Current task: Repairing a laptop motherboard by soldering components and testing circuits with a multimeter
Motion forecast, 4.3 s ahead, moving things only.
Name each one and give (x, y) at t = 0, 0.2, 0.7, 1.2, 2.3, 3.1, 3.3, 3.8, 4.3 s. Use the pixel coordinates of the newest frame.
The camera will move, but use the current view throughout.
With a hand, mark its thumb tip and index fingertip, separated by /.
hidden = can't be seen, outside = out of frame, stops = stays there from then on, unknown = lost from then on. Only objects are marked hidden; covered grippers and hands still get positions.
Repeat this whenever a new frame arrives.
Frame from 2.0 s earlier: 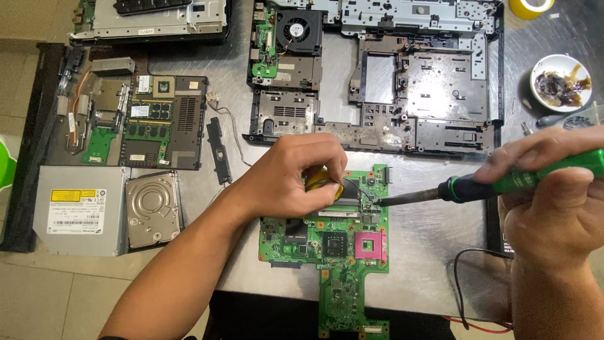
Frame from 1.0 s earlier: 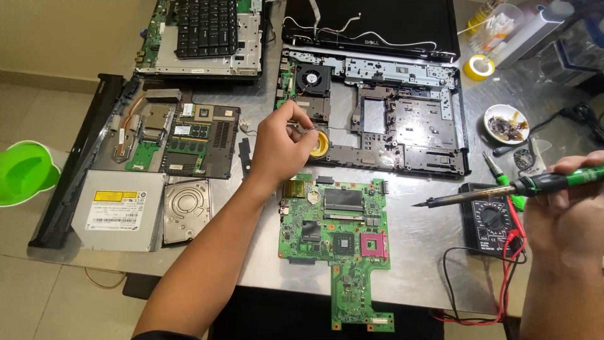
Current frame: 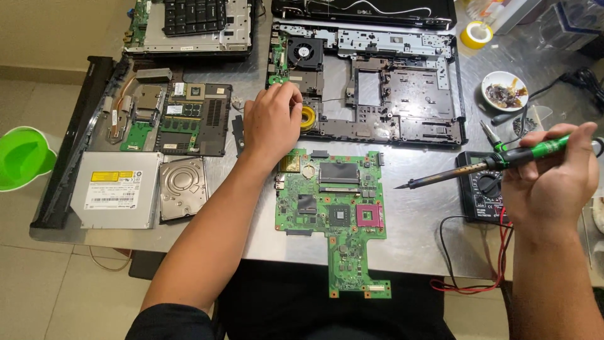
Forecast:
green and black soldering iron: (505, 161) (476, 155) (462, 145) (454, 131) (447, 160) stops
green laptop motherboard: (338, 205) (338, 205) (338, 205) (337, 207) (339, 223) stops
left hand: (297, 105)/(297, 104) (298, 104)/(297, 102) (299, 101)/(301, 94) (353, 197)/(363, 155) (351, 212)/(351, 187) (353, 214)/(355, 191) stops
right hand: (590, 124)/(555, 136) (561, 110)/(528, 124) (533, 98)/(507, 113) (503, 79)/(489, 91) (470, 138)/(467, 134) (472, 118)/(466, 125) (472, 117)/(468, 120) (472, 114)/(469, 121) (473, 118)/(470, 125)

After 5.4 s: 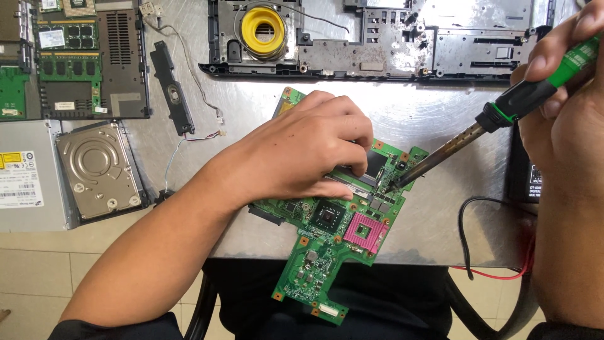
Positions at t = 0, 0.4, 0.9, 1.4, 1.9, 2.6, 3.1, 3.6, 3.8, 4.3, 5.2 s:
green and black soldering iron: (498, 114) (509, 114) (505, 112) (505, 113) outside hidden hidden hidden hidden hidden hidden
green laptop motherboard: (330, 205) (331, 205) (331, 204) (331, 203) (341, 196) (349, 171) (366, 149) (352, 172) (348, 179) (348, 181) (352, 182)
black digital multimeter: (526, 175) (526, 175) (526, 175) (526, 175) (526, 175) (526, 175) (526, 175) (526, 175) (526, 175) (547, 152) (474, 167)
red multimeter probe: hidden hidden hidden hidden (599, 135) (599, 135) (599, 135) (599, 135) (599, 135) (599, 135) (539, 148)
left hand: (346, 205)/(352, 174) (347, 206)/(352, 175) (348, 205)/(354, 175) (349, 205)/(356, 174) (363, 187)/(366, 150) (365, 176)/(361, 144) (387, 180)/(363, 141) (368, 177)/(380, 136) (370, 176)/(385, 130) (371, 173)/(399, 113) (379, 186)/(410, 162)
right hand: outside/(578, 32) outside/(591, 30) outside/(592, 30) outside/(595, 25) outside unknown

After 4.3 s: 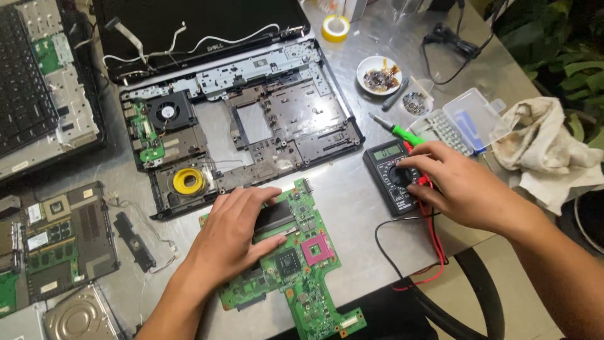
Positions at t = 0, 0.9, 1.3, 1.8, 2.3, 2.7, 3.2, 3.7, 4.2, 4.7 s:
black digital multimeter: (396, 177) (361, 204) (361, 206) (361, 204) (358, 201) stops
red multimeter probe: (412, 153) (385, 177) (372, 169) (370, 170) (427, 171) (434, 190) (370, 239) (323, 304) (338, 318) outside
black multimeter probe: hidden hidden hidden hidden (399, 214) (425, 213) (372, 286) (355, 316) outside outside
left hand: (283, 237)/(278, 194) (290, 244)/(295, 220) (339, 241)/(337, 245) (351, 227)/(342, 245) (349, 226)/(344, 245) (362, 248)/(351, 243) (368, 298)/(359, 249) (333, 332)/(332, 319) outside/(316, 336) outside
right hand: (410, 188)/(400, 164) (366, 219)/(357, 206) (362, 216)/(359, 206) (358, 210)/(362, 207) (403, 206)/(402, 197) (422, 218)/(425, 213) (381, 299)/(386, 295) (348, 329)/(332, 299) (363, 334)/(347, 321) outside

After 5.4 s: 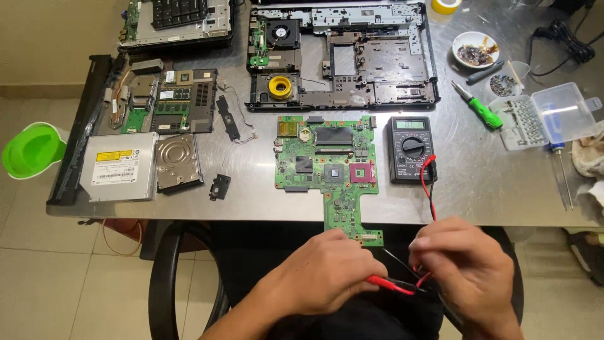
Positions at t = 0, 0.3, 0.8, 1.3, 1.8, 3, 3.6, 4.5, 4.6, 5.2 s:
black digital multimeter: (411, 149) (411, 149) (411, 149) (411, 149) (412, 147) (409, 137) stops
red multimeter probe: (382, 282) (387, 281) (355, 249) (352, 192) (347, 165) (341, 158) stops
black multimeter probe: (406, 283) (425, 265) (457, 234) (457, 162) (442, 135) (387, 185) (385, 185) (381, 187) stops
left hand: (380, 285)/(380, 275) (387, 280)/(381, 271) (361, 246)/(366, 239) (354, 194)/(367, 201) (345, 174)/(342, 168) (342, 162)/(339, 156) (342, 160)/(340, 156) (341, 157)/(339, 155) stops
right hand: (422, 258)/(413, 251) (390, 293)/(389, 276) (479, 234)/(489, 232) (468, 166)/(478, 163) (409, 153)/(417, 138) (375, 184)/(381, 183) (373, 186)/(378, 183) (369, 190)/(374, 184) stops

